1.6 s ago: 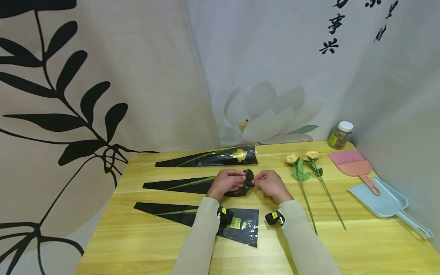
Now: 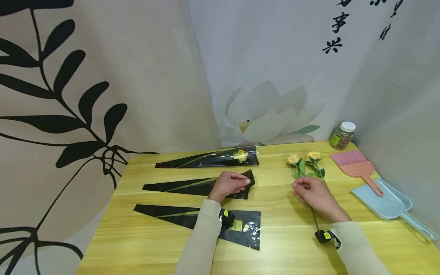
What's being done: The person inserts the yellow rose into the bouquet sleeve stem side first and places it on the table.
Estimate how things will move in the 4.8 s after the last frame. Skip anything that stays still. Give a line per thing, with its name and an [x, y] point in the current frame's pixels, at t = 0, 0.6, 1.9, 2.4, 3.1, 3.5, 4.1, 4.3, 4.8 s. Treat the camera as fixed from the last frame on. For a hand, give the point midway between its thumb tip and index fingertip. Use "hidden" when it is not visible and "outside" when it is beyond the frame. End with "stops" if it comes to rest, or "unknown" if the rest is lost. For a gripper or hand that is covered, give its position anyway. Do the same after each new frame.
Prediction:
yellow rose with stem: [302, 175] [303, 184] [292, 176] [281, 161] [275, 152] [275, 155] [272, 157] [269, 159] [268, 158]
right hand: [287, 184] [301, 192] [286, 192] [272, 175] [263, 161] [262, 164] [255, 167] [253, 168] [257, 162]

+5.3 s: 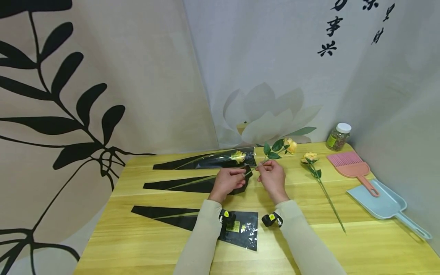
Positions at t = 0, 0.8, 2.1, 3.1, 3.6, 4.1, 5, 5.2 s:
yellow rose with stem: [265, 160] [262, 163] [254, 166] [254, 166] [251, 166] [251, 164] [247, 164] [247, 164]
left hand: [241, 173] [242, 171] [241, 168] [241, 167] [242, 166] [243, 164] [237, 163] [238, 164]
right hand: [255, 164] [256, 164] [247, 168] [258, 162] [254, 166] [246, 168] [255, 163] [258, 163]

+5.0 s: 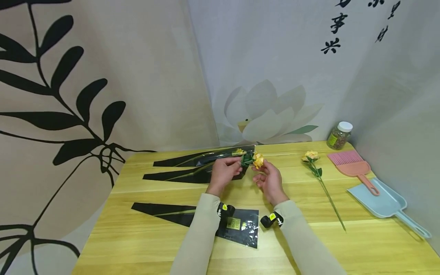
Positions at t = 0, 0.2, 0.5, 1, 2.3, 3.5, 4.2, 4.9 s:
yellow rose with stem: [247, 162] [248, 162] [248, 163] [248, 164] [248, 169] hidden [236, 174] [231, 174]
left hand: [238, 161] [239, 162] [239, 163] [240, 163] [243, 165] [246, 164] [239, 158] [225, 170]
right hand: [256, 162] [259, 161] [257, 161] [251, 163] [245, 168] [243, 168] [251, 165] [244, 174]

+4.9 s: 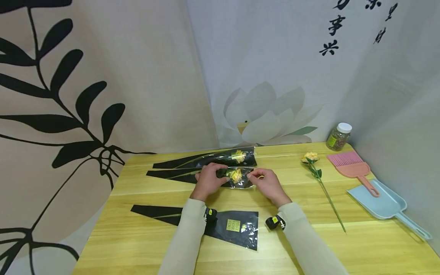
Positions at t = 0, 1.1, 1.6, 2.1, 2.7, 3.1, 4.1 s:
black bouquet sleeve: [197, 176] [198, 178] [196, 178] [195, 178] [209, 177] stops
left hand: [225, 172] [225, 174] [222, 174] [220, 175] [220, 202] [219, 212] [222, 208]
right hand: [243, 176] [249, 169] [253, 168] [257, 169] [250, 189] [248, 199] [251, 209]

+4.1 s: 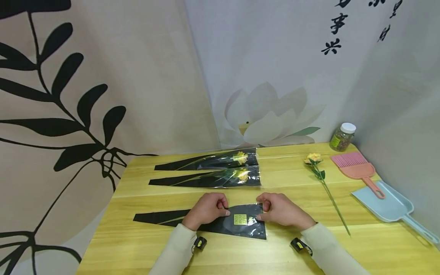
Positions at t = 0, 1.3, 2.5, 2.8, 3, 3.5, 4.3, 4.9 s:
black bouquet sleeve: [210, 225] [210, 225] [203, 218] stops
left hand: [224, 211] [224, 209] [249, 204] [250, 206] [249, 204] [249, 204] [248, 207] [250, 209]
right hand: [253, 211] [256, 206] [252, 206] [250, 208] [249, 209] [247, 210] [255, 210] [265, 201]

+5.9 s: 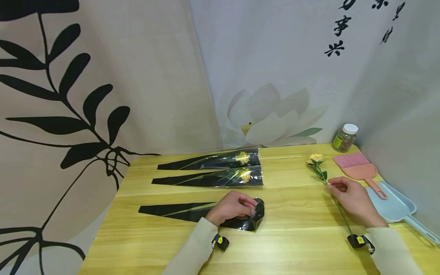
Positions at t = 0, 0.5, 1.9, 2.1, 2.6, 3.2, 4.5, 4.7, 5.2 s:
yellow rose with stem: [327, 184] [331, 190] [306, 174] [301, 173] [287, 174] [284, 178] [266, 182] stops
left hand: [252, 208] [252, 208] [252, 207] [252, 207] [252, 208] [251, 201] [250, 187] stops
right hand: [323, 184] [327, 195] [294, 186] [287, 183] [275, 183] [270, 185] [257, 185] [260, 182] [263, 180]

